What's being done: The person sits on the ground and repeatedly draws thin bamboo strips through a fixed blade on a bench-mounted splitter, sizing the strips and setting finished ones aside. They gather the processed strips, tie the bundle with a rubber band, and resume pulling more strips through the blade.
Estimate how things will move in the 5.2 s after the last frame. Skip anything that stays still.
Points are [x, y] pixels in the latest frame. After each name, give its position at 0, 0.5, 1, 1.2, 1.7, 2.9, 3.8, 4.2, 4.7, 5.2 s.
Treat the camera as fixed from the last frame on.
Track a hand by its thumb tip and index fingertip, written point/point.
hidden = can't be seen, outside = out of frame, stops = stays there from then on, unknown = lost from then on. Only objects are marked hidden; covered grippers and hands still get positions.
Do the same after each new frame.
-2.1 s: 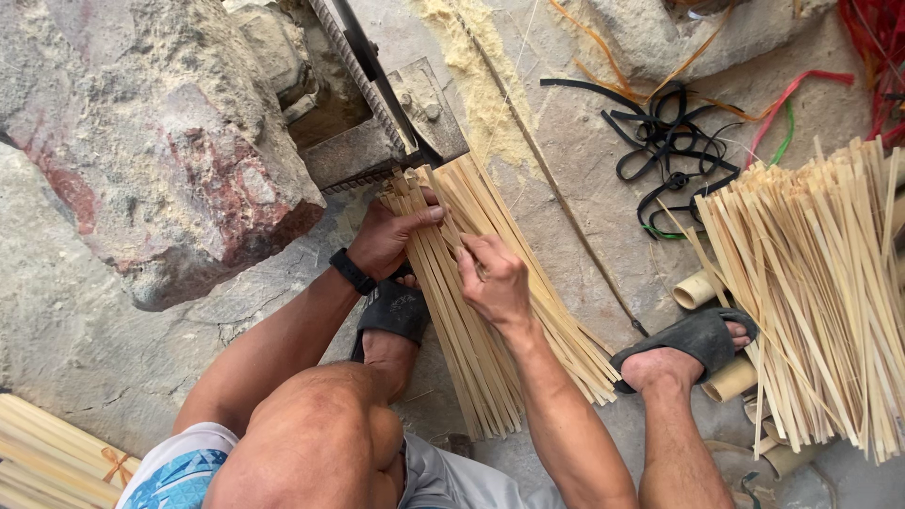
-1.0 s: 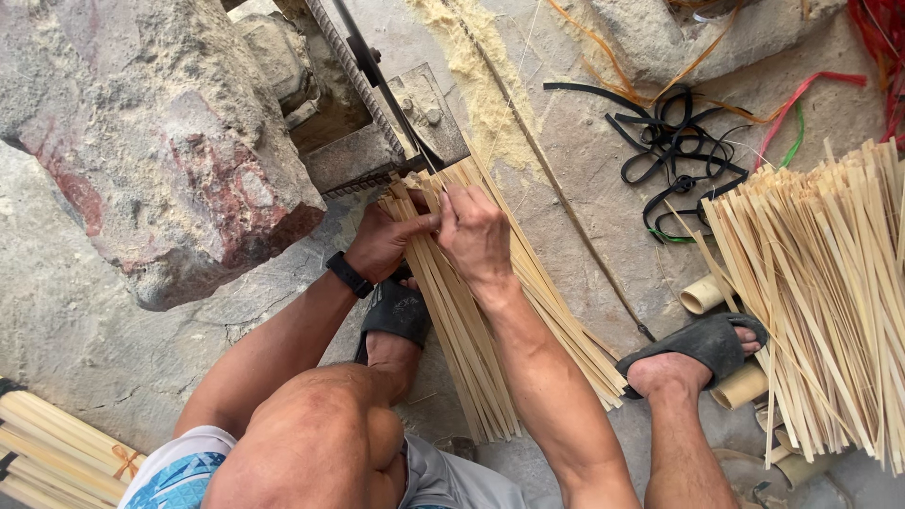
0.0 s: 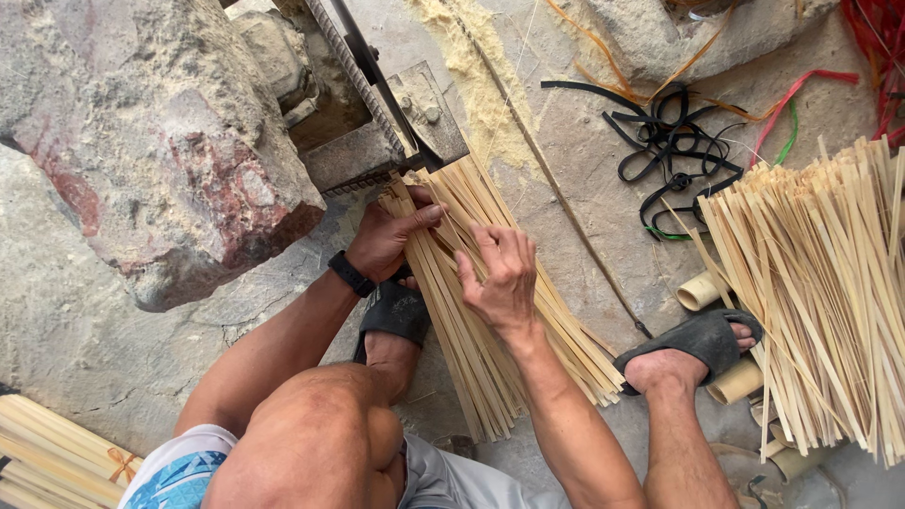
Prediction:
right hand: [467, 245]/[475, 230] [439, 188]/[443, 210] [462, 254]/[460, 246] [463, 255]/[459, 247] [465, 229]/[464, 223] [467, 237]/[471, 223] [446, 200]/[446, 203] [468, 240]/[476, 226] [441, 200]/[442, 199] [466, 245]/[463, 231]

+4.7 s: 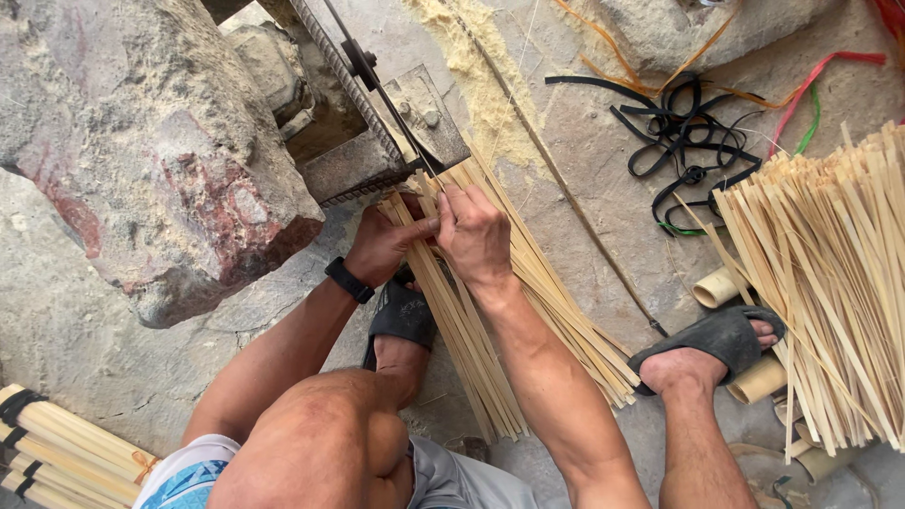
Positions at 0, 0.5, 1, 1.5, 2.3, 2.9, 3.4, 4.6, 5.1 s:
left hand: [433, 221]/[433, 211] [426, 213]/[434, 201] [429, 206]/[429, 200] [431, 219]/[430, 197] [431, 210]/[435, 204] [436, 208]/[439, 195] [433, 211]/[436, 202] [431, 210]/[438, 197] [442, 214]/[446, 199]
right hand: [446, 202]/[448, 200] [473, 246]/[469, 232] [444, 196]/[445, 187] [459, 216]/[458, 206] [463, 218]/[462, 211] [473, 243]/[468, 238] [473, 237]/[478, 225] [448, 198]/[449, 192] [473, 234]/[469, 225]

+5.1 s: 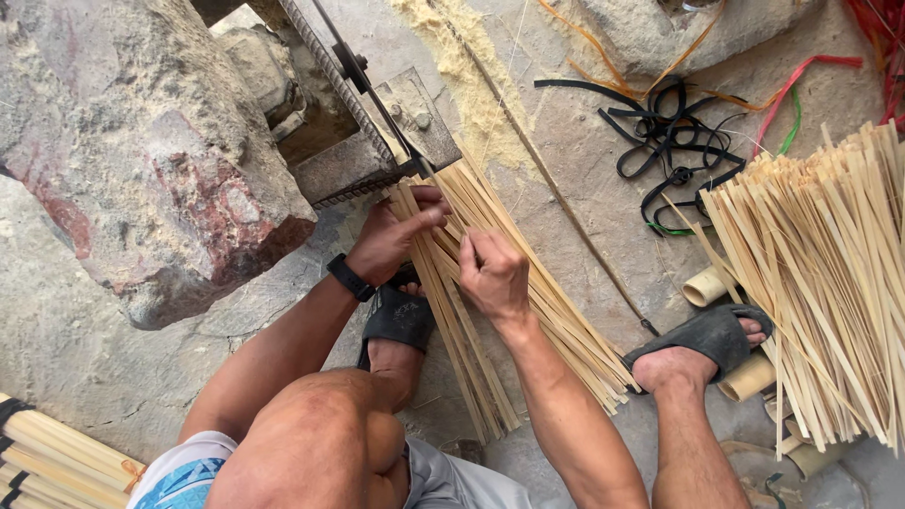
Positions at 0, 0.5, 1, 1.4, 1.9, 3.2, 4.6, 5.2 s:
right hand: [466, 236]/[461, 227] [461, 233]/[467, 219] [440, 199]/[440, 201] [463, 236]/[460, 225] [469, 230]/[471, 217] [455, 215]/[455, 210] [460, 228]/[460, 216] [463, 227]/[463, 218]

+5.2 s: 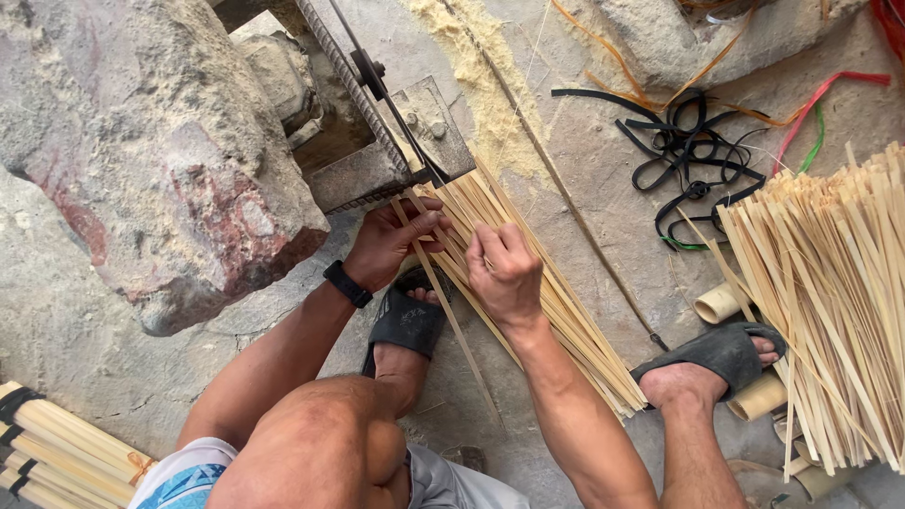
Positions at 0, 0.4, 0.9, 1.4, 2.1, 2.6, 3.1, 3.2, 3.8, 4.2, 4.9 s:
handful of thin bamboo strips: [448, 311] [451, 312] [448, 310] [481, 283] hidden hidden hidden hidden hidden hidden hidden
loose bunch of split bamboo strips: [549, 297] [549, 297] [549, 297] [549, 297] [549, 297] [517, 289] [514, 320] [509, 320] [506, 309] [758, 275] [808, 295]
left hand: [430, 216]/[441, 204] [437, 217]/[445, 211] [424, 233]/[433, 213] [446, 231]/[455, 221] [455, 272]/[447, 282] [488, 324]/[558, 266] [484, 302]/[515, 287] [484, 306]/[517, 288] [468, 289]/[511, 264] [634, 284]/[670, 211] [619, 260]/[655, 197]
right hand: [473, 234]/[473, 225] [471, 231]/[471, 222] [464, 211]/[462, 220] [478, 265]/[484, 247] [476, 246]/[479, 234] [521, 329]/[483, 330] [552, 319]/[526, 299] [556, 315]/[528, 295] [542, 289]/[525, 273] [644, 236]/[675, 212] [677, 285]/[703, 240]

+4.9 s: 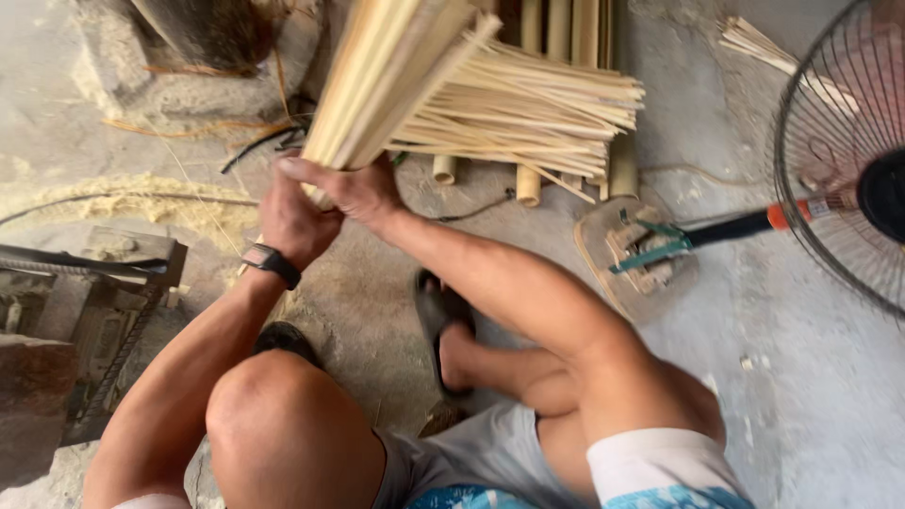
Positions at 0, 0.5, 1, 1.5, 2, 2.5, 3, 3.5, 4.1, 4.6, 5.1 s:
loose bunch of split bamboo strips: [361, 113] [430, 137] [468, 181] [498, 142] [498, 150] hidden hidden hidden hidden hidden hidden
long bundle of bamboo slats: outside outside outside outside outside outside outside outside [80, 472] [176, 446] [219, 429]
black rubber band: outside outside outside outside outside outside outside [89, 481] [139, 178] [305, 204] outside
orange plastic string: outside outside outside outside outside outside outside outside [174, 484] [182, 464] [222, 468]
left hand: [334, 201]/[299, 156] [382, 203]/[371, 138] [391, 243]/[373, 177] [324, 290]/[298, 230] [263, 400]/[241, 364] outside outside outside [215, 472]/[190, 441] [200, 466]/[164, 462] [253, 465]/[212, 448]
right hand: [288, 170]/[298, 143] [389, 156]/[392, 149] [503, 157]/[496, 161] [507, 144]/[490, 152] [505, 157]/[492, 152] [496, 144]/[486, 145] [447, 146]/[456, 151] [379, 141]/[371, 140] [100, 294]/[114, 282] [336, 47]/[345, 61] outside

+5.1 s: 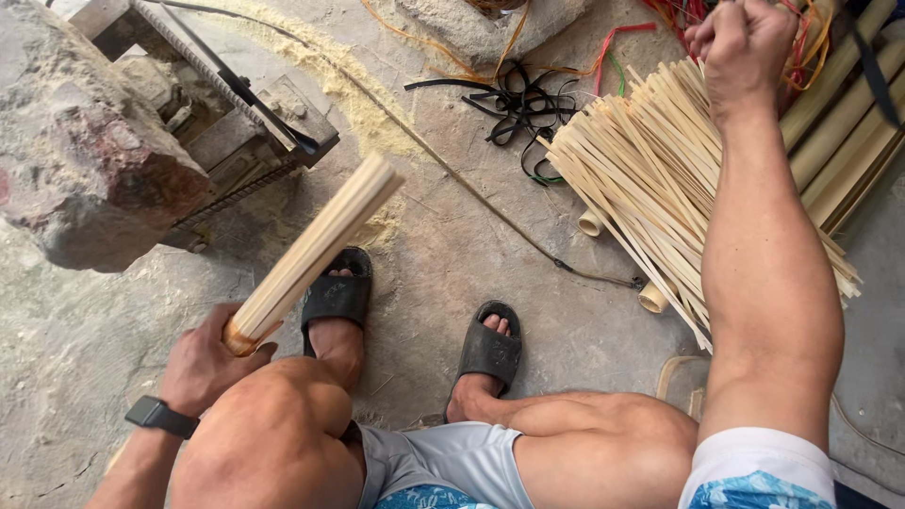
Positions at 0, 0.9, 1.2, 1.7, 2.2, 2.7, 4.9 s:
long bundle of bamboo slats: [262, 314] [384, 199] [428, 199] [434, 223] [447, 225] [436, 186] [488, 220]
orange plastic string: [240, 339] [375, 209] [416, 201] [422, 220] [443, 224] [444, 180] hidden
left hand: [262, 351]/[243, 311] [381, 253]/[328, 142] [414, 239]/[392, 122] [428, 273]/[398, 172] [428, 274]/[420, 250] [426, 243]/[426, 226] [472, 117]/[458, 100]
right hand: [725, 11]/[698, 35] [515, 162]/[512, 155] [444, 226]/[444, 197] [437, 227]/[443, 225] [461, 223]/[458, 230] [549, 118]/[544, 128] [534, 336]/[546, 318]

